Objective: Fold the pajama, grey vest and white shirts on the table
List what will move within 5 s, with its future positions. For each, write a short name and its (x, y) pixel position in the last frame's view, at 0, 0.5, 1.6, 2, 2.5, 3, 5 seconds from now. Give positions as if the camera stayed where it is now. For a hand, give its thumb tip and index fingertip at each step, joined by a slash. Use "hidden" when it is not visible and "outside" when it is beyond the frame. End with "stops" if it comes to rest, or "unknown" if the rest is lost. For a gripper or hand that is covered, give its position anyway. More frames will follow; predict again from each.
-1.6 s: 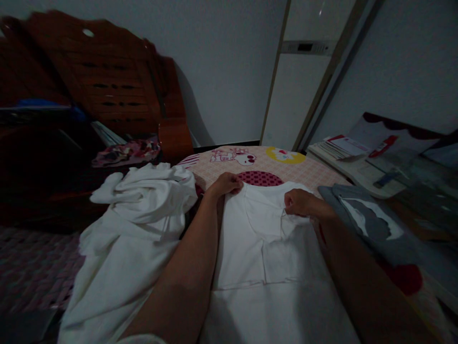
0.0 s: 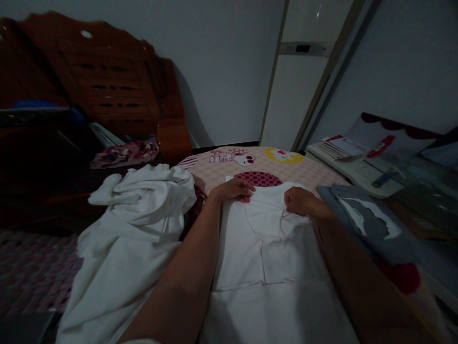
left hand: (254, 194)/(254, 192) (254, 195)/(255, 192) (260, 196)/(265, 195) stops
right hand: (293, 207)/(288, 207) (289, 216)/(282, 215) (288, 221)/(276, 211) (287, 224)/(279, 225) (271, 239)/(272, 238) (266, 233)/(279, 241) (320, 204)/(320, 207)

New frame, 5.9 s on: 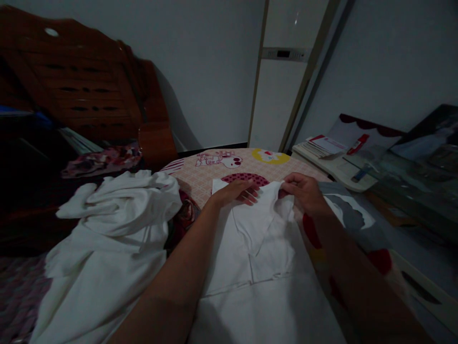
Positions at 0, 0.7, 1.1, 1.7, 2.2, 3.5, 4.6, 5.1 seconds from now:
left hand: (255, 181)/(259, 192) (246, 203)/(240, 202) (248, 203)/(241, 203) (249, 201)/(243, 201) (249, 200)/(245, 200) (243, 202)/(243, 198) (246, 195)/(245, 194) (233, 180)/(232, 182)
right hand: (280, 185)/(283, 186) (290, 187)/(285, 183) unknown

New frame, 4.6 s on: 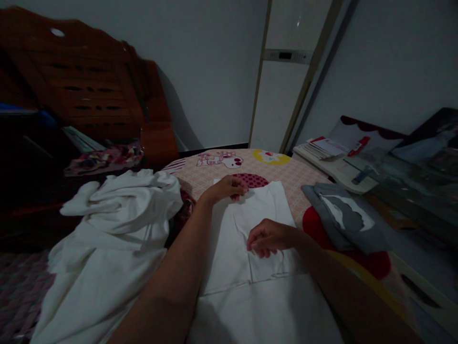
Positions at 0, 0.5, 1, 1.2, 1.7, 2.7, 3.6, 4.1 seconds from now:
left hand: (247, 195)/(246, 194) (234, 181)/(233, 183) unknown
right hand: (251, 247)/(250, 251) (259, 227)/(254, 230) (264, 208)/(262, 194) (257, 219)/(256, 200) (264, 205)/(263, 190) (258, 210)/(259, 193) (251, 225)/(246, 203) (254, 217)/(250, 202)

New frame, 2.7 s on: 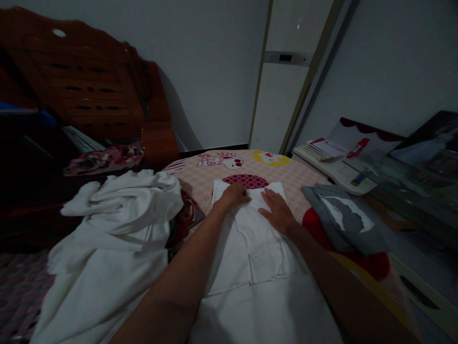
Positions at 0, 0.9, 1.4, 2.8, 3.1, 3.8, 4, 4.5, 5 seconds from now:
white shirt: (258, 264) (257, 264) (257, 264) (262, 275) (263, 279) (261, 246) (257, 240) (254, 233) (254, 229)
left hand: (249, 200)/(245, 200) (234, 204)/(237, 203) (239, 203)/(237, 201) (238, 299)/(239, 281) (242, 302)/(245, 289) (240, 213)/(243, 209) (240, 201)/(242, 197) (238, 194)/(239, 190) (246, 212)/(249, 200)
right hand: (258, 211)/(259, 194) (252, 226)/(246, 204) (254, 218)/(250, 203) (282, 292)/(283, 280) unknown

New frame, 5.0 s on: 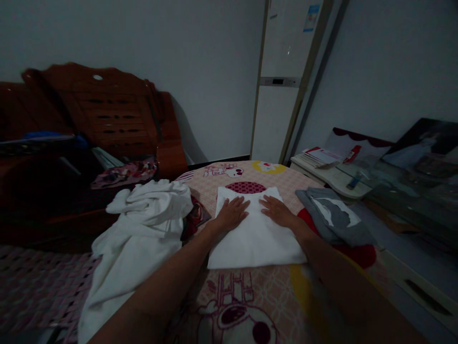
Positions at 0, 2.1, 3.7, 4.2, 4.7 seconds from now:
left hand: (246, 214)/(249, 203) (220, 254)/(224, 238) (243, 219)/(241, 204) (230, 204)/(222, 193) (225, 202)/(220, 198)
right hand: (263, 211)/(259, 203) (292, 240)/(290, 231) (269, 211)/(273, 200) (273, 205)/(275, 198) unknown

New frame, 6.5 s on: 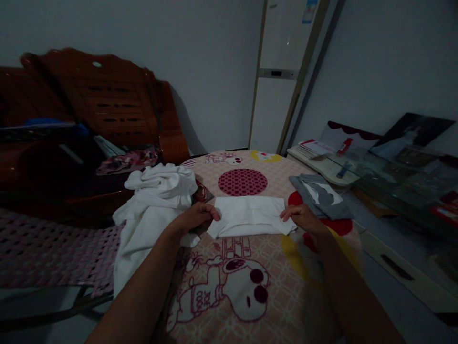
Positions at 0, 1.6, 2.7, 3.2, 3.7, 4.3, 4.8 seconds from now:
left hand: (216, 219)/(217, 221) (221, 197)/(216, 202) (215, 202)/(212, 208) (221, 210)/(212, 215) (221, 211)/(213, 215) (216, 214)/(210, 218) (217, 213)/(210, 219)

